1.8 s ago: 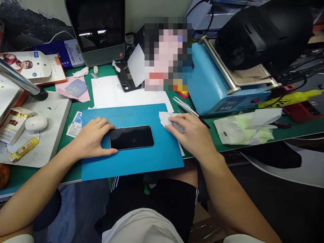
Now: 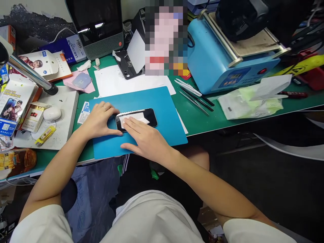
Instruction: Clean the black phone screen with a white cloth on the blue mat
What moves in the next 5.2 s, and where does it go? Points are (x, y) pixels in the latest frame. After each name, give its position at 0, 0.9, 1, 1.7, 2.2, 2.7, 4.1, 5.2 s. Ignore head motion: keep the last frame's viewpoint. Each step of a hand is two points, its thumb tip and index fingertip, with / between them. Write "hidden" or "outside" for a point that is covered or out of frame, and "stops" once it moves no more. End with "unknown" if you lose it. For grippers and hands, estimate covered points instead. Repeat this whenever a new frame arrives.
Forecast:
white cleaning cloth: (134, 119) (127, 117) (134, 118) (123, 115) (122, 117) (123, 114) (127, 116) (140, 117)
left hand: (124, 136)/(119, 115) (124, 135)/(116, 116) (124, 137)/(116, 117) (124, 135)/(115, 118) (125, 135)/(115, 120) (124, 135)/(113, 120) (123, 133)/(116, 117) (123, 133)/(117, 116)
right hand: (121, 145)/(122, 125) (119, 138)/(118, 120) (124, 141)/(122, 123) (118, 135)/(117, 119) (119, 134)/(117, 121) (118, 131)/(116, 117) (115, 149)/(120, 119) (142, 131)/(135, 122)

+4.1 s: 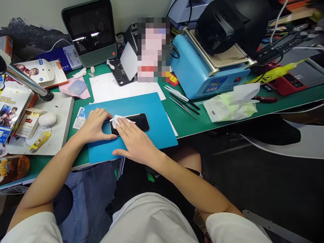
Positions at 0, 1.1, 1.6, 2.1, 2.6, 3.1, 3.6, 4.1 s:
white cleaning cloth: (120, 122) (133, 121) (135, 128) (133, 123) (132, 118) (135, 118) (134, 121) (133, 120)
left hand: (117, 137)/(111, 122) (117, 137)/(112, 121) (121, 142)/(115, 125) (119, 140)/(114, 122) (118, 136)/(113, 118) (112, 145)/(104, 119) (109, 154)/(103, 130) (109, 154)/(103, 131)
right hand: (110, 153)/(114, 124) (136, 135)/(129, 127) (138, 143)/(131, 136) (135, 135)/(130, 129) (137, 131)/(130, 124) (137, 130)/(131, 124) (141, 132)/(132, 127) (140, 131)/(131, 125)

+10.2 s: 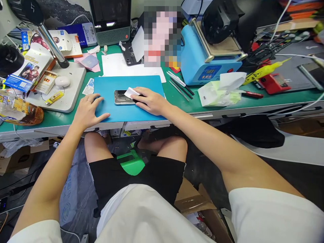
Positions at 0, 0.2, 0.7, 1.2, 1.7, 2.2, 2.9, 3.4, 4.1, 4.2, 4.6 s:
white cleaning cloth: (131, 93) (131, 95) (128, 96) (125, 90) (123, 94) (126, 96) (121, 89) (123, 90) (124, 91) (131, 91) (130, 93)
black phone: (130, 97) (130, 97) (130, 97) (131, 95) (132, 91) (131, 89) (134, 88) (135, 88) (132, 91) stops
left hand: (110, 115)/(104, 100) (110, 115)/(104, 100) (112, 112)/(105, 95) (124, 102)/(120, 92) (127, 101)/(125, 87) (121, 99)/(125, 83) (125, 103)/(123, 85) (123, 91)/(121, 83) (126, 105)/(123, 86) stops
right hand: (137, 104)/(130, 98) (137, 104)/(130, 100) (135, 107)/(127, 100) (129, 95)/(125, 95) (127, 99)/(125, 100) (127, 101)/(126, 102) (122, 103)/(120, 95) (124, 107)/(124, 98) (130, 104)/(126, 97) (130, 100)/(131, 98) (129, 99)/(133, 101)

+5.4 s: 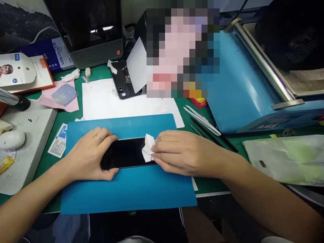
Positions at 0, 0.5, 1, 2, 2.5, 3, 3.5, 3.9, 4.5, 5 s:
white cleaning cloth: (149, 148) (131, 150) (129, 144) (131, 150) (130, 143) (135, 138) (143, 135) (137, 141) (115, 143) (112, 148)
left hand: (116, 164)/(120, 141) (117, 165)/(120, 143) (117, 165)/(118, 143) (117, 165)/(117, 142) (118, 165)/(118, 142) (117, 166)/(117, 142) (117, 165)/(116, 141) (120, 177)/(110, 139) (111, 178)/(96, 152) (111, 173)/(94, 154)
right hand: (152, 155)/(156, 162) (138, 161)/(138, 162) (135, 152)/(134, 156) (138, 159)/(141, 163) (134, 158)/(135, 161) (138, 150)/(137, 153) (150, 142)/(148, 146) (143, 168)/(135, 154) (119, 178)/(107, 154) (110, 179)/(106, 157)

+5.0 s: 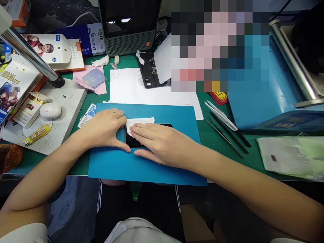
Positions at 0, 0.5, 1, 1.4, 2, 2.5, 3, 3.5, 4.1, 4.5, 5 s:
white cleaning cloth: (139, 126) (139, 122) (135, 119) (134, 130) (172, 134) (146, 120) (142, 125) (147, 126) (149, 124) (145, 122) (142, 134)
left hand: (133, 149)/(117, 131) (134, 150)/(117, 131) (134, 149)/(119, 130) (134, 141)/(122, 124) (139, 150)/(145, 121) (139, 156)/(147, 111) (133, 123)/(128, 122) (131, 133)/(138, 124) (134, 142)/(142, 125) (132, 145)/(135, 128) (135, 143)/(134, 130)
right hand: (135, 151)/(131, 133) (136, 146)/(129, 129) (131, 144)/(125, 127) (130, 163)/(125, 141) (165, 178)/(163, 142) (145, 166)/(134, 126) (142, 155)/(136, 138) (149, 147)/(140, 136) (151, 139)/(143, 139) (150, 143)/(139, 136) (148, 164)/(140, 147)

